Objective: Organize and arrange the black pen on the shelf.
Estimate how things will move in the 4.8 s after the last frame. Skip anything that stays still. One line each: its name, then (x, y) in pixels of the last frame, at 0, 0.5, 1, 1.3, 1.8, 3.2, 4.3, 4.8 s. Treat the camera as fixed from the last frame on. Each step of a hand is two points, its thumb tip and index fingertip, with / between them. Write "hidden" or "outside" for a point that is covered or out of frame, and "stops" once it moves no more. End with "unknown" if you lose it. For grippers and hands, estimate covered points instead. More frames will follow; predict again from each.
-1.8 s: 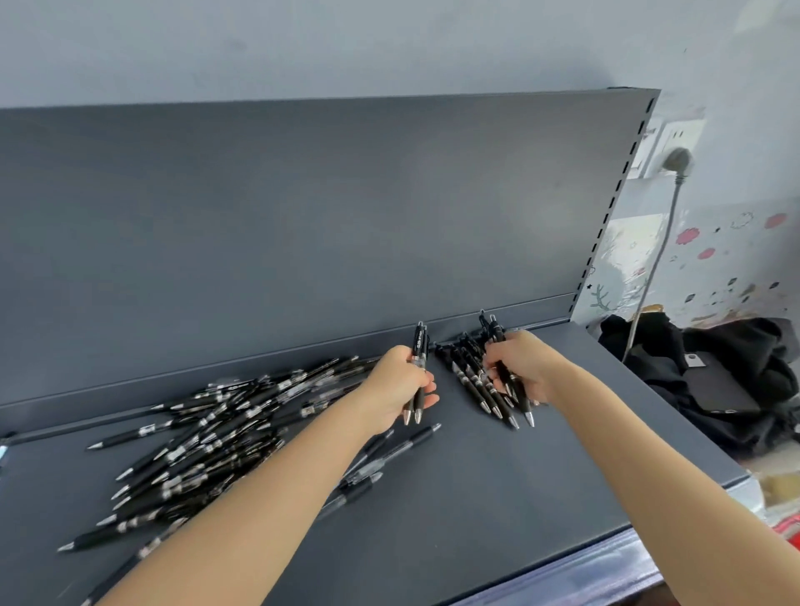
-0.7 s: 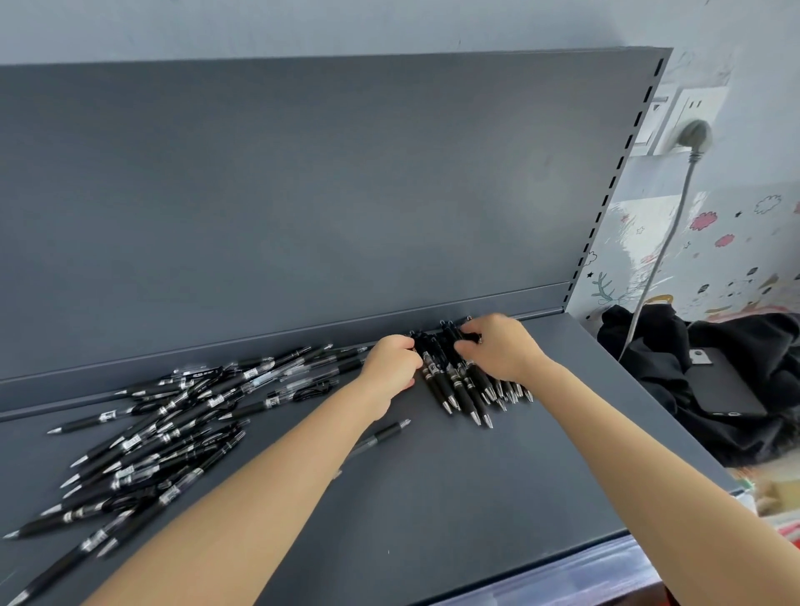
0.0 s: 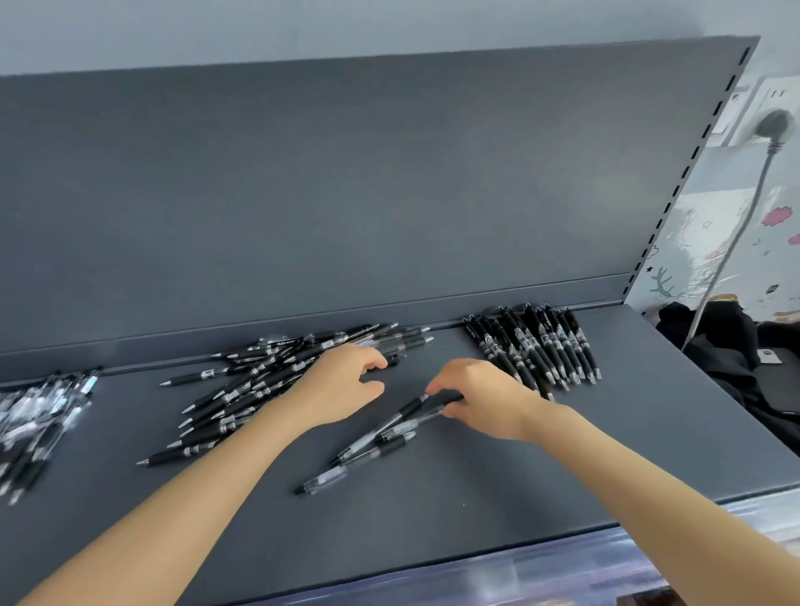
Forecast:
clear pen with black grip: (359, 461) (358, 459) (300, 413) (242, 416) (149, 422) outside hidden hidden
bunch of clear pens: (398, 425) (388, 413) (375, 400) (365, 390) (347, 391) outside hidden hidden
left hand: (377, 379)/(387, 361) (315, 483)/(302, 479) (252, 390)/(256, 385) (211, 380)/(218, 357) (119, 388)/(122, 366) outside outside (95, 423)/(114, 381)
right hand: (444, 404)/(423, 385) (437, 401)/(398, 391) (439, 397)/(417, 401) (410, 382)/(388, 388) (378, 390)/(374, 401) outside (38, 402)/(49, 377) (201, 383)/(194, 371)

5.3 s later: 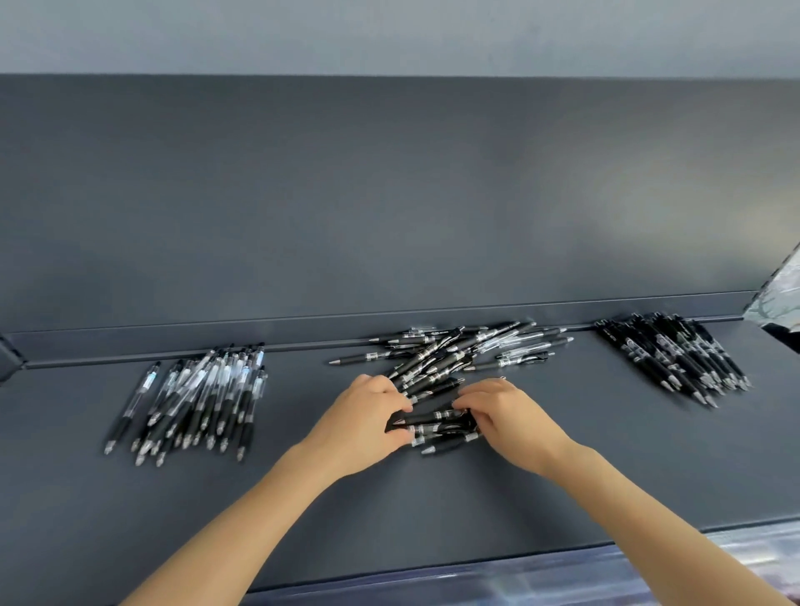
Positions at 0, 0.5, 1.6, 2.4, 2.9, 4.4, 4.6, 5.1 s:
bunch of black pens: hidden hidden (446, 403) (428, 372) (360, 366) (385, 380) (387, 380) (436, 386)
left hand: (415, 425)/(417, 400) (439, 433)/(437, 412) (471, 421)/(452, 386) (437, 395)/(439, 382) (366, 379)/(359, 371) (404, 390)/(404, 374) (403, 390)/(399, 374) (455, 414)/(437, 382)
right hand: (478, 403)/(450, 398) (542, 400)/(514, 384) (529, 415)/(520, 392) (549, 399)/(534, 388) (395, 408)/(391, 365) (508, 385)/(521, 380) (509, 398)/(524, 392) (517, 380)/(537, 385)

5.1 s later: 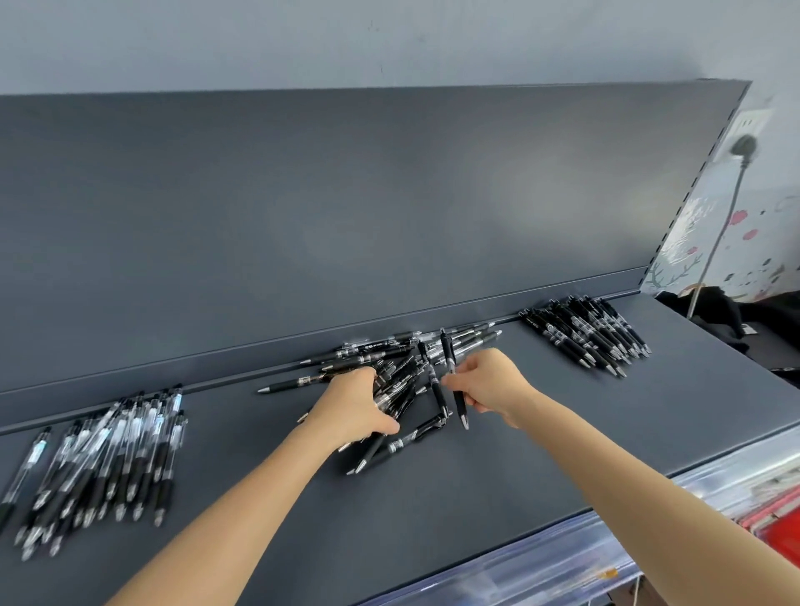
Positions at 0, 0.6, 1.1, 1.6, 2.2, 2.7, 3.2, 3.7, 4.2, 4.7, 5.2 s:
bunch of black pens: (375, 400) (385, 393) (398, 391) (525, 355) (548, 356) (542, 355) (545, 352) (535, 356) (535, 356) hidden hidden
bunch of black pens: (450, 380) (444, 382) (510, 368) (594, 331) (596, 331) (595, 328) (590, 328) (589, 327) (589, 327) hidden hidden
pair of clear pens: hidden hidden hidden hidden hidden hidden hidden hidden hidden (458, 365) (441, 367)
left hand: (394, 427)/(373, 397) (384, 424)/(377, 394) (416, 394)/(408, 385) (547, 347)/(532, 337) (559, 327)/(543, 304) (527, 341)/(510, 303) (525, 319)/(510, 299) (480, 336)/(472, 321) (460, 353)/(458, 332) (420, 366)/(429, 357) (373, 399)/(380, 392)
right hand: (450, 382)/(468, 385) (448, 383)/(460, 372) (502, 365)/(503, 367) (599, 336)/(585, 317) (604, 324)/(585, 302) (609, 316)/(601, 299) (612, 320)/(609, 298) (609, 313)/(604, 299) (550, 338)/(537, 324) (491, 363)/(476, 352) (453, 373)/(455, 367)

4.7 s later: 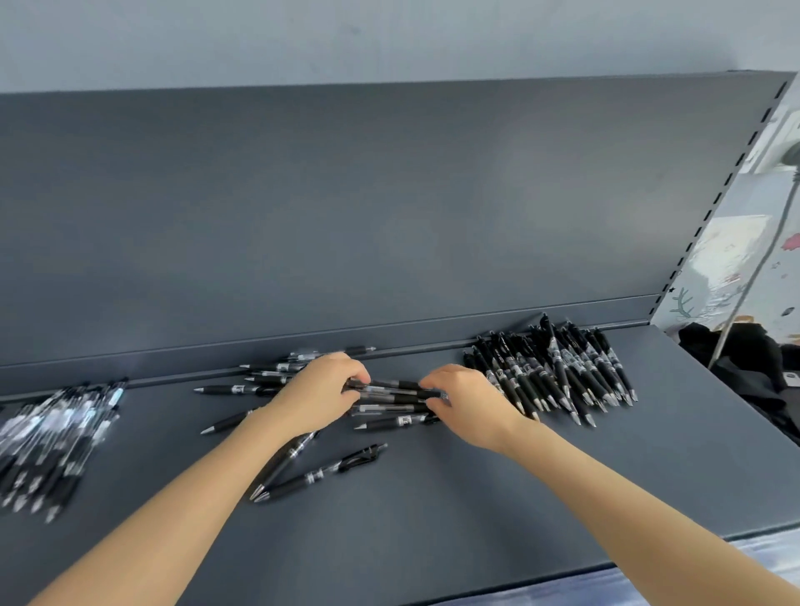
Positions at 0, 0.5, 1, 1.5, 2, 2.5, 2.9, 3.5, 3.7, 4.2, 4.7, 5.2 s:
pair of clear pens: (398, 391) (384, 389) (418, 397) (434, 372) (458, 369) (360, 368) (207, 401) (118, 439) stops
black pen: (402, 421) (402, 421) (402, 421) (402, 421) (412, 417) (258, 376) (90, 408) outside (22, 422) (226, 366) (404, 366) (492, 385)
left hand: (356, 387)/(370, 378) (298, 418)/(307, 411) (324, 402)/(333, 403) (364, 411)/(369, 421) (405, 406)/(404, 410) (245, 380)/(247, 380) (68, 434)/(77, 424) outside outside/(8, 435) (209, 383)/(223, 383) (405, 367)/(405, 371) (473, 369)/(477, 365)
right hand: (431, 394)/(421, 378) (393, 398)/(400, 392) (411, 405)/(428, 393) (427, 367)/(440, 373) (450, 353)/(442, 363) (363, 376)/(345, 364) (219, 408)/(198, 397) (151, 446)/(151, 434) (152, 441)/(138, 415) (304, 385)/(289, 366) (480, 353)/(470, 333) (541, 355)/(531, 333)

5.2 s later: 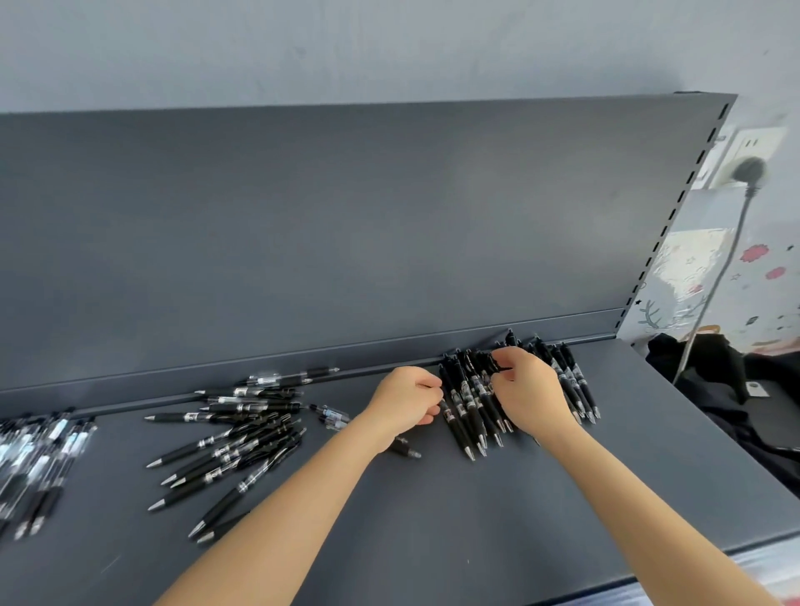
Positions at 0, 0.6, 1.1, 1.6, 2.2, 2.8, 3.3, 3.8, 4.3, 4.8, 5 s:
pair of clear pens: (362, 430) (362, 430) (353, 431) (358, 420) (340, 412) (337, 391) (298, 373) (298, 378) (313, 407) stops
clear pen with black grip: hidden hidden hidden hidden hidden (260, 419) (199, 387) (168, 415) (188, 415) (169, 416) (170, 416)
clear pen with black grip: (290, 377) (290, 377) (290, 377) (290, 377) (290, 377) (290, 377) (290, 377) (261, 393) (263, 415) stops
left hand: (435, 391)/(440, 385) (283, 411)/(300, 404) (238, 470)/(256, 455) (221, 427)/(234, 416) (228, 435)/(243, 415) (216, 431)/(215, 433) (146, 380)/(156, 379) (128, 365)/(137, 367) (152, 376)/(167, 392) (163, 387)/(164, 372) (173, 404)/(175, 390)
right hand: (502, 375)/(494, 351) (384, 414)/(376, 395) (364, 448)/(369, 432) (365, 423)/(358, 429) (345, 416)/(337, 416) (342, 398)/(332, 402) (317, 377)/(310, 380) (310, 384)/(313, 386) (330, 418)/(330, 416) (324, 419)/(332, 412) (327, 419)/(326, 408)

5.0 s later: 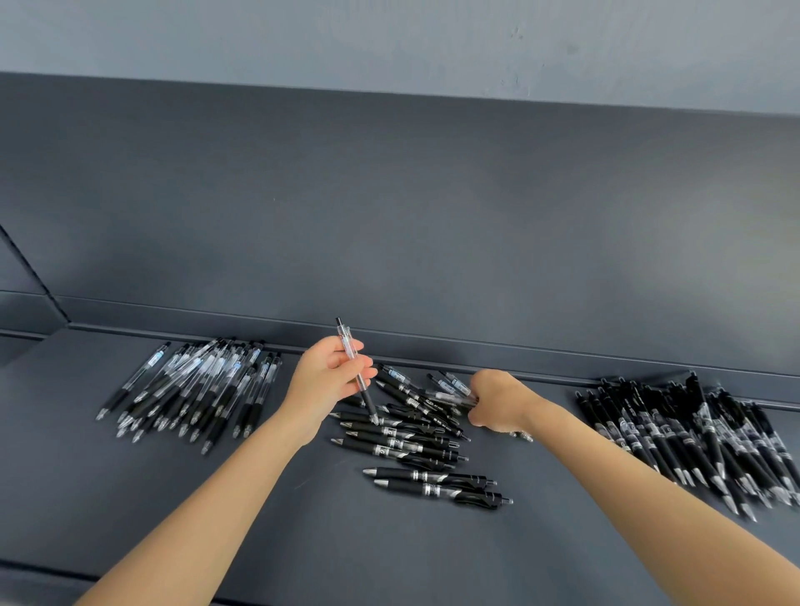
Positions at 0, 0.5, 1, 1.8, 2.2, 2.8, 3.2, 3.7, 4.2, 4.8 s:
pair of clear pens: (472, 400) (434, 381) (413, 357) (222, 378) (236, 398) (246, 395) (252, 394) stops
clear pen with black grip: (358, 371) (336, 366) (283, 366) (201, 374) (206, 389) hidden hidden hidden hidden hidden
clear pen with black grip: (428, 392) (422, 381) (407, 358) (217, 378) hidden hidden hidden hidden hidden hidden
left hand: (363, 361)/(363, 349) (335, 350)/(339, 334) (290, 343)/(306, 342) (179, 370)/(197, 339) (201, 376)/(207, 353) (280, 388)/(286, 356) (359, 400)/(370, 388) (385, 427)/(399, 410) (408, 417)/(433, 377) (393, 425)/(396, 397)
right hand: (483, 412)/(489, 403) (439, 391)/(443, 393) (438, 369)/(438, 374) (243, 384)/(247, 357) (271, 403)/(257, 396) (392, 377)/(380, 360) (457, 426)/(448, 405) (495, 428)/(471, 416) (502, 415)/(481, 401) (464, 491)/(456, 449)

